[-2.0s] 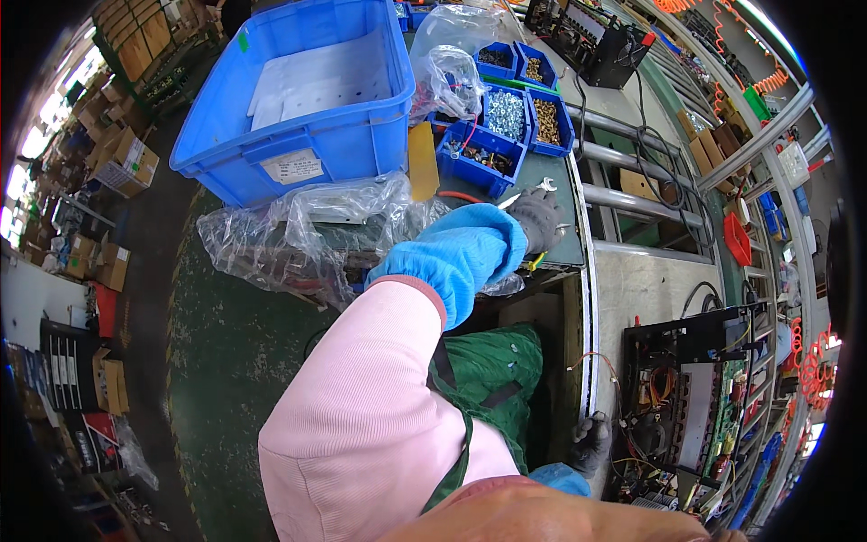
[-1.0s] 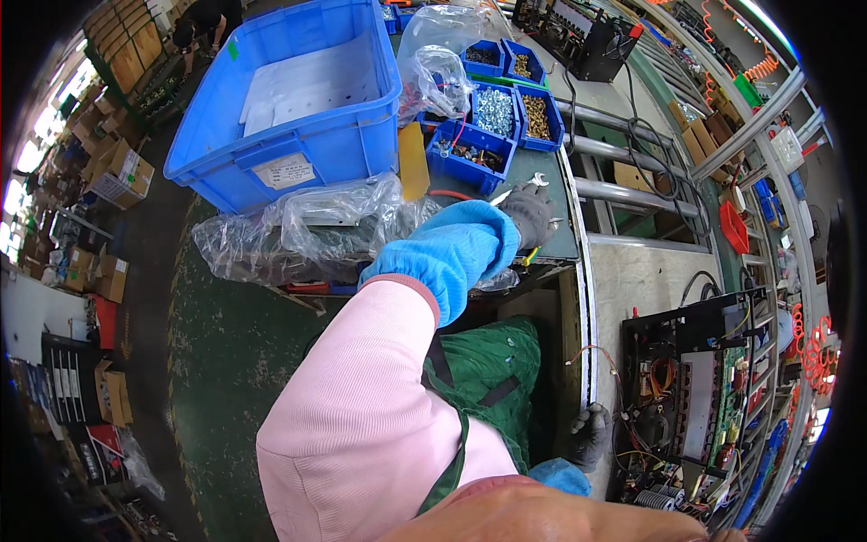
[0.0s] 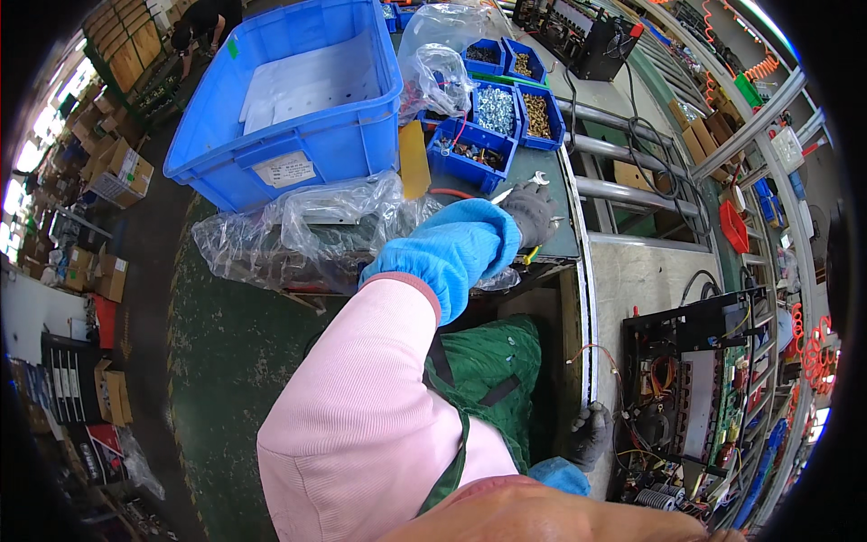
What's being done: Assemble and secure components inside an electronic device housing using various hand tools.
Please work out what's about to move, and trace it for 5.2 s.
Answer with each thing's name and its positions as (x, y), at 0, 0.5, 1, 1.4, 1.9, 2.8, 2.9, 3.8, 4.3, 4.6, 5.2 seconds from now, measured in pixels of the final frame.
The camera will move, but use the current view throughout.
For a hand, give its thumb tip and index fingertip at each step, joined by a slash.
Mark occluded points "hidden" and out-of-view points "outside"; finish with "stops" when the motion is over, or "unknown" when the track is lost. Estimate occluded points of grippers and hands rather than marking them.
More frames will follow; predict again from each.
silver combination wrench: (534, 187) (534, 187) (534, 186) hidden hidden (573, 414) (579, 401) (585, 136) (584, 291) (562, 404) (530, 415)
left hand: (552, 226)/(548, 208) (551, 226)/(548, 208) (554, 220)/(550, 204) (531, 185)/(529, 173) (564, 145)/(576, 120) (591, 413)/(608, 399) (586, 412)/(597, 401) (597, 151)/(602, 160) (581, 302)/(580, 305) (538, 405)/(532, 404) (510, 422)/(499, 418)
right hand: (602, 412)/(596, 406) (602, 411)/(596, 406) (566, 441)/(557, 431) (555, 465)/(547, 455) (556, 460)/(550, 450) (539, 429)/(536, 414) (539, 424)/(536, 412) (544, 454)/(546, 444) (538, 440)/(534, 431) (523, 433)/(519, 421) (521, 431)/(518, 419)

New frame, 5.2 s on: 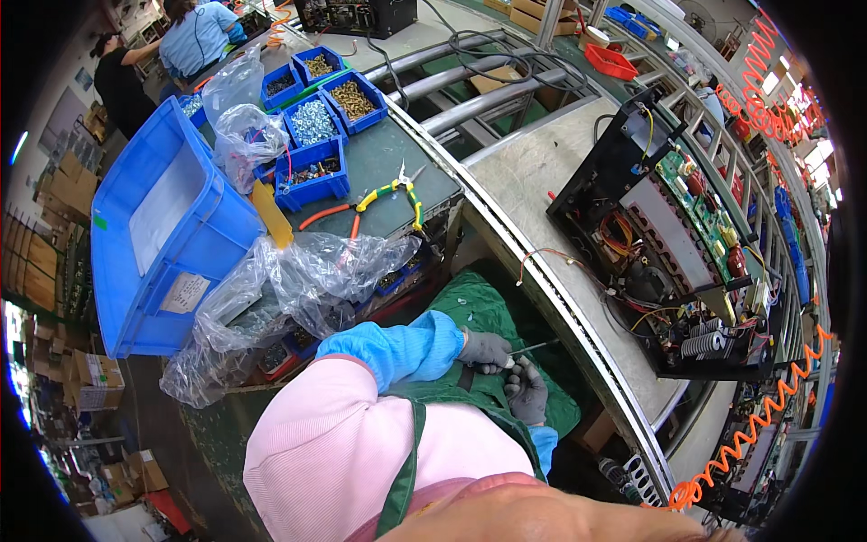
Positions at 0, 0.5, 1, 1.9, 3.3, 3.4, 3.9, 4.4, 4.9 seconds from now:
silver combination wrench: (528, 350) (531, 373) (415, 123) (544, 336) stops
left hand: (514, 367)/(502, 370) (502, 379)/(501, 377) (424, 124)/(435, 116) (523, 361)/(518, 364) stops

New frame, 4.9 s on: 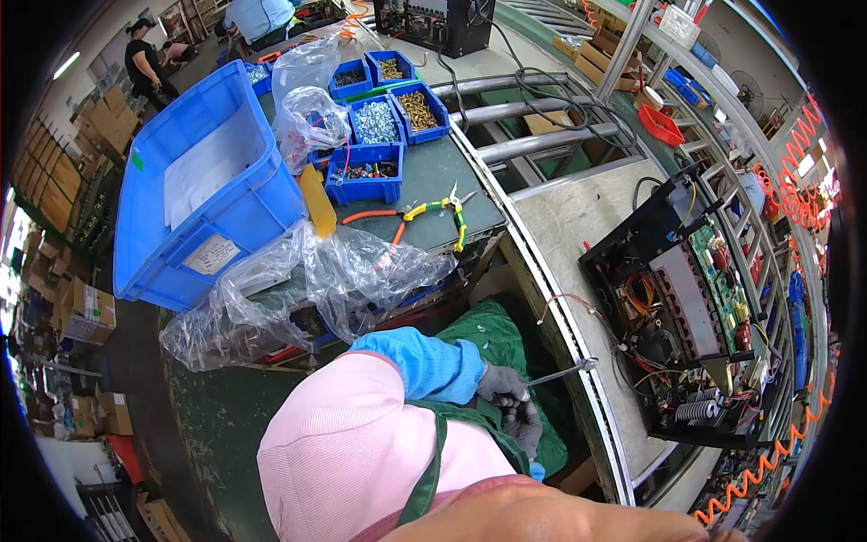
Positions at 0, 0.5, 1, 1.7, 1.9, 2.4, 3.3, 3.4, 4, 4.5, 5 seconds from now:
silver combination wrench: (551, 377) (553, 377) (553, 376) (551, 378) (551, 378) (553, 383) (555, 391) (577, 394) (618, 446) (645, 452) (655, 441)
right hand: (533, 404)/(520, 395) (532, 404)/(520, 395) (532, 404)/(520, 394) (534, 402)/(521, 392) (534, 402)/(521, 392) (534, 403)/(522, 393) (539, 420)/(535, 420) (550, 425)/(546, 422) (588, 475)/(583, 469) (631, 474)/(638, 471) (644, 465)/(650, 457)

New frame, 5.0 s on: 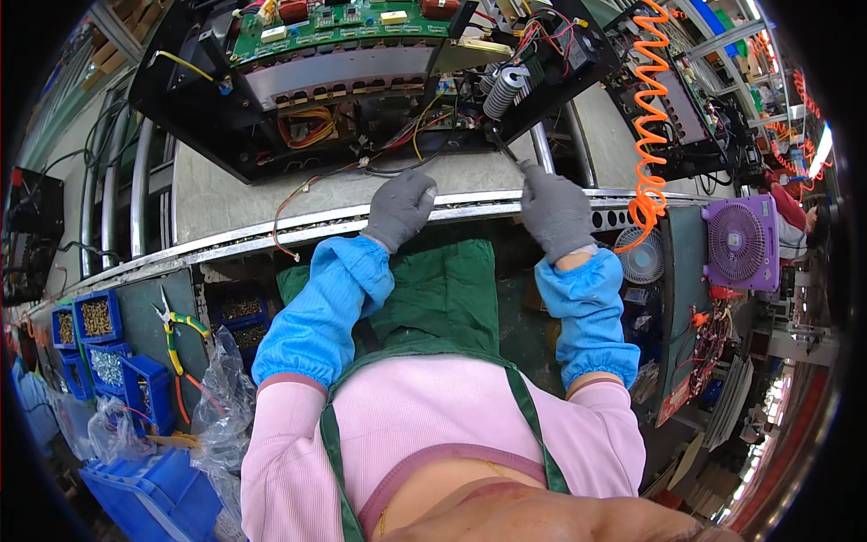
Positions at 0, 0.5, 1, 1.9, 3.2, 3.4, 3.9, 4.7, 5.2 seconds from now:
silver combination wrench: (511, 157) (507, 156) (510, 162) (515, 171) (506, 108) (492, 159) (510, 176) (512, 156) (492, 126)
left hand: (431, 194)/(431, 190) (482, 69)/(489, 43) (511, 2)/outside (517, 57)/(540, 37) (457, 159)/(468, 153) (450, 163)/(458, 159) (453, 156)/(461, 150) stops
right hand: (532, 185)/(529, 170) (533, 187)/(523, 164) (528, 198)/(513, 178) (530, 196)/(533, 179) (527, 116)/(524, 109) (538, 177)/(538, 174) (519, 223)/(521, 219) (529, 180)/(533, 172) (487, 127)/(493, 113)

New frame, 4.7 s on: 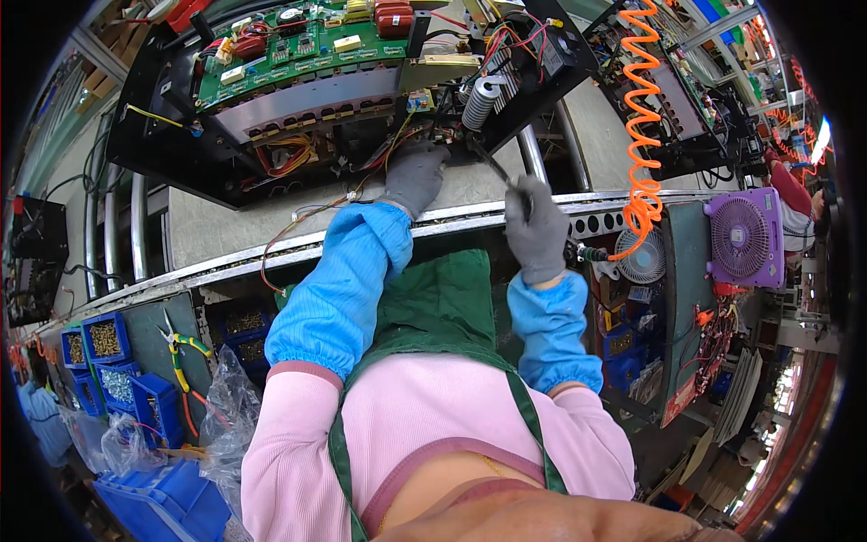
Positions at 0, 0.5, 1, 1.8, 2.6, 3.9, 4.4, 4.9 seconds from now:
silver combination wrench: (496, 169) (471, 142) (490, 157) (480, 190) (492, 140) (482, 196) (483, 189) (491, 194)
left hand: (442, 164)/(446, 155) (439, 165)/(444, 156) (439, 166)/(448, 159) (439, 167)/(448, 160) (438, 168)/(447, 158) (442, 167)/(447, 162) (442, 169)/(446, 157) (401, 218)/(403, 209)
right hand: (515, 194)/(518, 185) (466, 143)/(471, 128) (486, 157)/(494, 147) (489, 236)/(495, 216) (514, 127)/(517, 111) (490, 238)/(484, 224) (490, 230)/(495, 227) (500, 229)/(501, 217)

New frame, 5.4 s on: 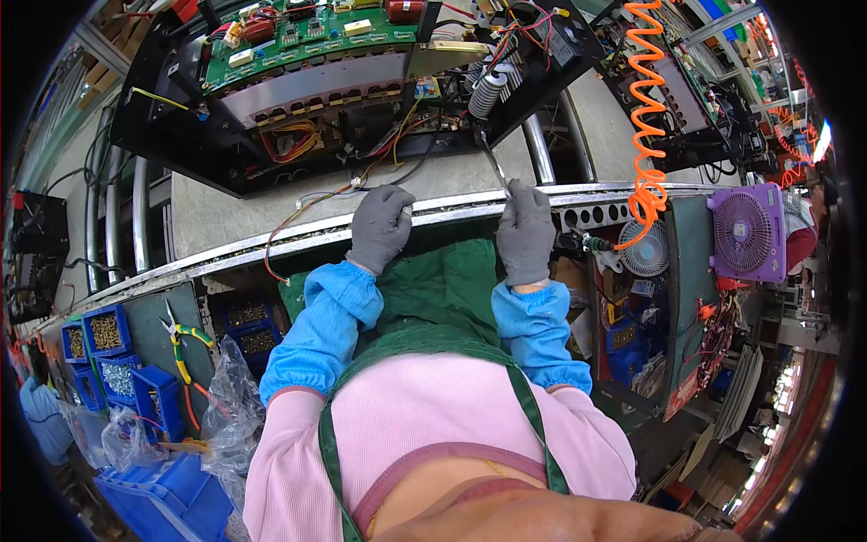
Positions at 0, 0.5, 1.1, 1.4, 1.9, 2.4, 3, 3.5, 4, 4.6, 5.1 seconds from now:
silver combination wrench: (497, 171) (489, 168) (494, 120) (466, 96) (485, 122) (504, 197) (493, 173) (501, 156) hidden hidden (509, 184)
right hand: (513, 203)/(514, 180) (498, 212)/(498, 198) (515, 101)/(516, 81) (472, 100)/(470, 86) (520, 127)/(533, 113) (514, 233)/(515, 220) (497, 213)/(501, 199) (506, 186)/(514, 163) (435, 86)/(446, 69) (444, 91)/(448, 84) (526, 228)/(534, 204)

